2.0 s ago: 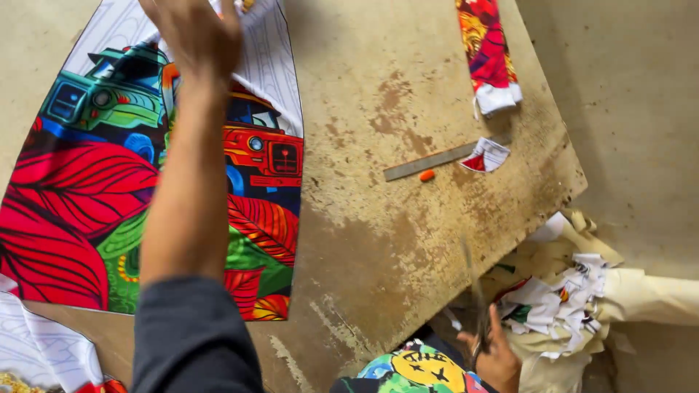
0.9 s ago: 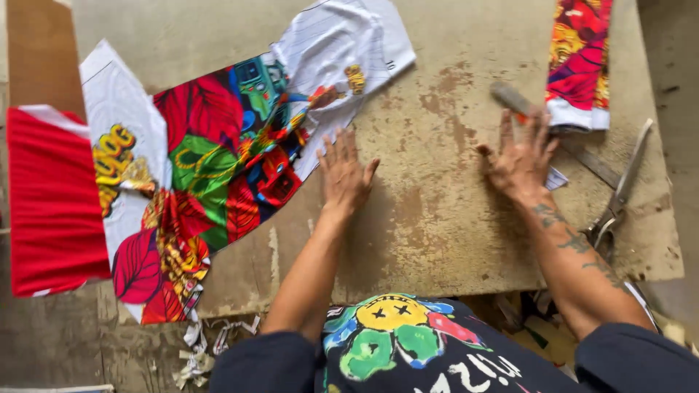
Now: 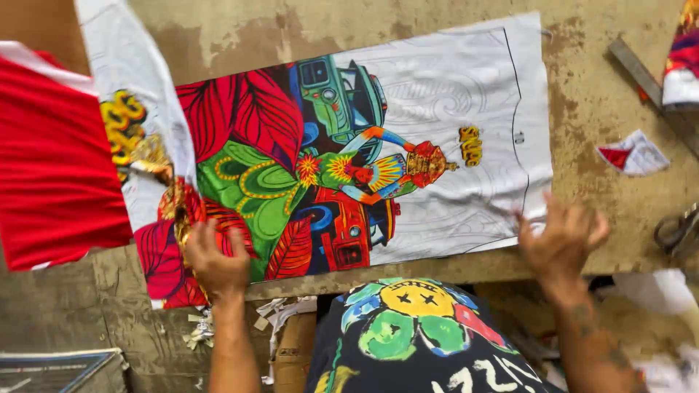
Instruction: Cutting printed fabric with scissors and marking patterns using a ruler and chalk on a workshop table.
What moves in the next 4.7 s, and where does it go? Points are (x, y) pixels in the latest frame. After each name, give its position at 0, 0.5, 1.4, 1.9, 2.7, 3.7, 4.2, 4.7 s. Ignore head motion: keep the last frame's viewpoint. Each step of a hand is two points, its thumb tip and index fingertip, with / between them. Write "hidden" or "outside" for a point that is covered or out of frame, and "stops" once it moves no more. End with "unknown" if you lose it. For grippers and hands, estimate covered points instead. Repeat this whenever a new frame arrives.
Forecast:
fabric panel printed with jeeps and dancer: (355, 164) (354, 128) (362, 138) (253, 210) stops
fabric panel with large yellow lettering: (147, 164) (175, 172) (179, 250) (300, 227) (467, 25) (346, 222) (399, 136) (399, 23)
left hand: (237, 225)/(213, 212) (97, 129)/(93, 112) (233, 285)/(216, 259) (112, 333)/(148, 302) (10, 120)/outside (173, 307)/(178, 296) (96, 153)/(113, 150) (90, 122)/(89, 123)
right hand: (513, 210)/(545, 191) (439, 40)/(480, 2) (488, 243)/(507, 226) (354, 322)/(315, 230) outside (468, 263)/(457, 251) unknown

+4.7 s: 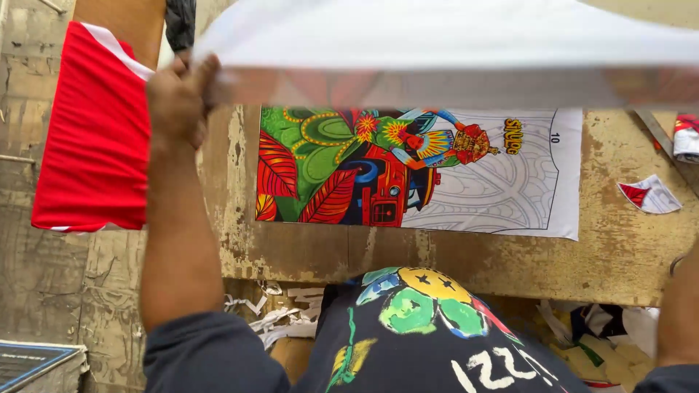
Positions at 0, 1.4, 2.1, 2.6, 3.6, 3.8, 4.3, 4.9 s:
fabric panel with large yellow lettering: (448, 55) (421, 145) (410, 159) (405, 158) (437, 165) (419, 168) (406, 161) (417, 153)
left hand: (213, 55)/(207, 58) (258, 209)/(244, 202) (264, 210)/(252, 204) (263, 210)/(250, 205) (269, 88)/(267, 84) (272, 76)/(264, 71) (268, 68)/(258, 61) (427, 50)/(428, 50)

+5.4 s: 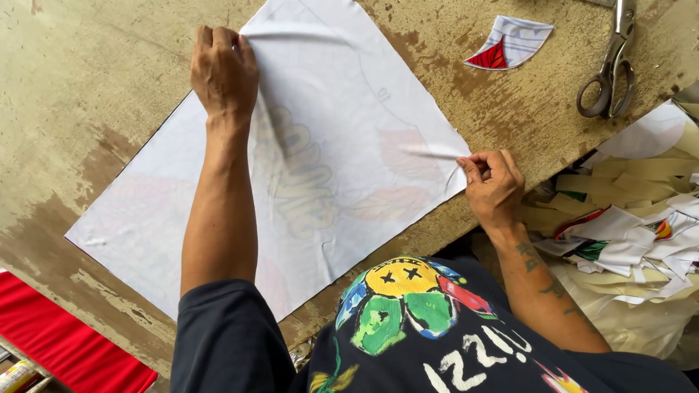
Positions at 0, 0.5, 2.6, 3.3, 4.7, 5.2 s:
fabric panel with large yellow lettering: (278, 164) (284, 156) (296, 180) (296, 189) (296, 194) (297, 206)
left hand: (238, 37)/(235, 45) (246, 43)/(230, 25) (240, 351)/(228, 351) (168, 336)/(167, 334) (105, 234)/(106, 239) (222, 356)/(212, 351)
right hand: (459, 158)/(473, 160) (449, 154)/(469, 142) (463, 176)/(455, 171) (442, 166)/(447, 148) outside/(337, 6) (456, 184)/(450, 177)

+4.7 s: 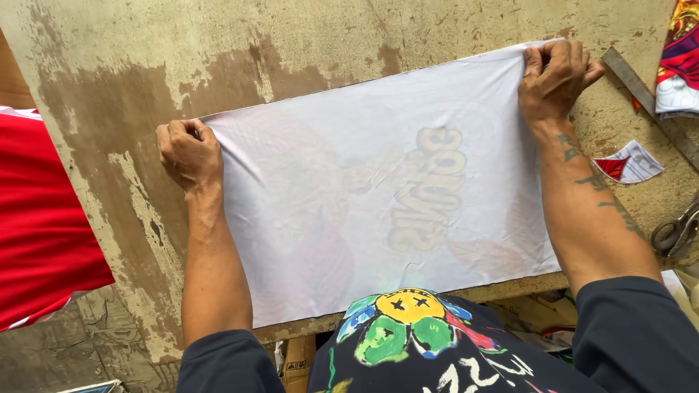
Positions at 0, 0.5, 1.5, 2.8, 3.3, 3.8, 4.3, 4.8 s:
fabric panel printed with jeeps and dancer: hidden hidden (410, 312) (391, 201) (405, 196) (406, 192) (366, 201) (365, 200)
fabric panel with large yellow lettering: (377, 186) (371, 196) (382, 219) (379, 153) hidden hidden hidden hidden
left hand: (192, 125)/(192, 131) (242, 307)/(239, 296) (217, 373)/(224, 364) (192, 212)/(167, 201) (203, 224)/(182, 203) (198, 199)/(177, 180) (189, 203)/(169, 187) (187, 203)/(171, 192)
right hand: (534, 45)/(538, 57) (550, 244)/(552, 236) (600, 285)/(602, 282) (559, 127)/(573, 126) unknown

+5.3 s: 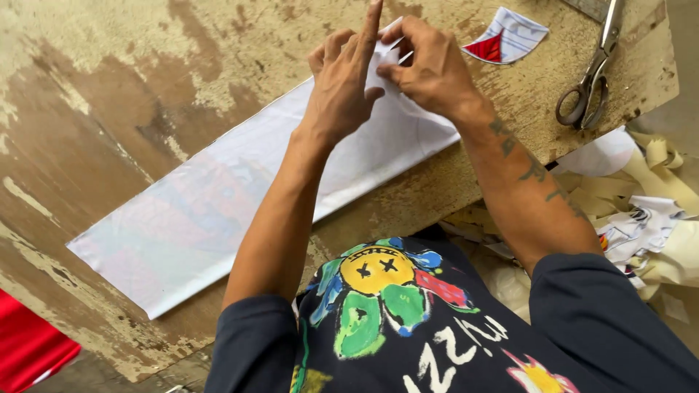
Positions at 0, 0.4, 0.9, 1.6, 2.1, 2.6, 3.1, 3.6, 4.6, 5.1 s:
fabric panel printed with jeeps and dancer: (251, 186) (291, 170) (293, 165) (270, 175) stops
metal ruler: (590, 8) hidden hidden outside (398, 113) (392, 130) (399, 129) (403, 134) (396, 122) (399, 151)
orange chalk: hidden hidden hidden hidden hidden hidden hidden (399, 99) (498, 155) (502, 128)
left hand: (381, 95)/(371, 8) (359, 110)/(375, 114) (402, 56)/(415, 24) (408, 131)/(393, 102) (414, 149)/(390, 110) (414, 155)/(381, 107) (418, 156)/(390, 101) (417, 155)/(390, 103) (419, 188)/(436, 170) (457, 119)/(455, 99)
right hand: (378, 70)/(383, 44) (460, 106)/(463, 95) (448, 123)/(454, 105) (546, 10)/outside (439, 167)/(438, 152) (507, 4)/(513, 5) outside (398, 104)/(410, 109) (491, 163)/(501, 169) (470, 121)/(467, 82)

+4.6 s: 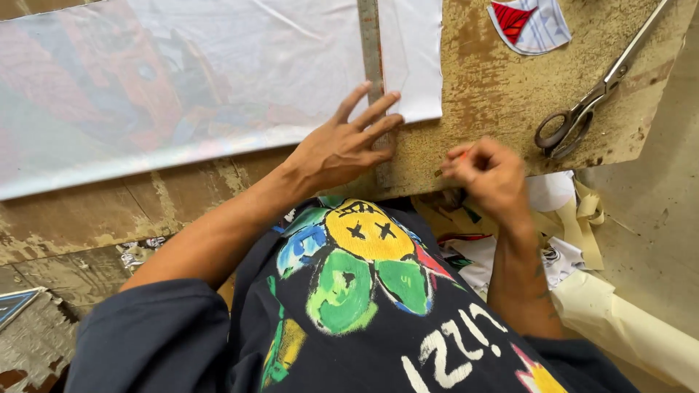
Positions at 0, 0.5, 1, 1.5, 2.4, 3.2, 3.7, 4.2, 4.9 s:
metal ruler: (375, 79) (365, 110) (374, 93) (378, 83) (374, 85) (405, 104) (405, 72) (400, 97) (400, 92)
orange chalk: (463, 156) (478, 129) (494, 99) (513, 66) hidden hidden hidden hidden hidden
left hand: (372, 162)/(396, 149) (439, 99)/(446, 75) (385, 124)/(386, 92) (392, 121)/(394, 84) (401, 117)/(386, 93) (394, 154)/(383, 121) (385, 131)/(373, 99) (415, 110)/(403, 49) (410, 99)/(389, 24)
right hand: (452, 162)/(460, 171) (451, 107)/(465, 61) (462, 86)/(467, 61) (483, 60)/(503, 23) (382, 62)/(367, 68) (456, 120)/(462, 81) (445, 139)/(454, 131) (468, 132)/(463, 133) (492, 126)/(485, 123)

